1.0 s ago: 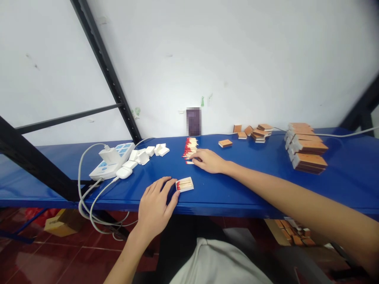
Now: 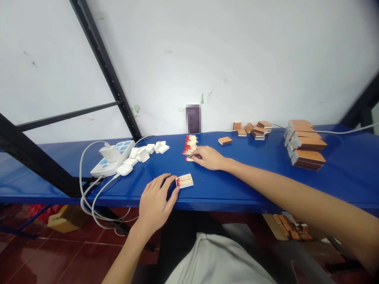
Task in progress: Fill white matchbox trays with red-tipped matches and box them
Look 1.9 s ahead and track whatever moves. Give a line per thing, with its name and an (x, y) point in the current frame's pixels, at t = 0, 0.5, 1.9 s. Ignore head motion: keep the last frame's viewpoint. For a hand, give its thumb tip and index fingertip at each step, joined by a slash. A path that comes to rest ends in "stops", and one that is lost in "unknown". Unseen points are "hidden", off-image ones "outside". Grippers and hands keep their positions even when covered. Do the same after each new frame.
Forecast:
small bunch of red-tipped matches: (190, 159) (190, 161) (184, 178)
right hand: (194, 157)/(190, 158) (191, 160)/(190, 161) (185, 181)/(185, 181)

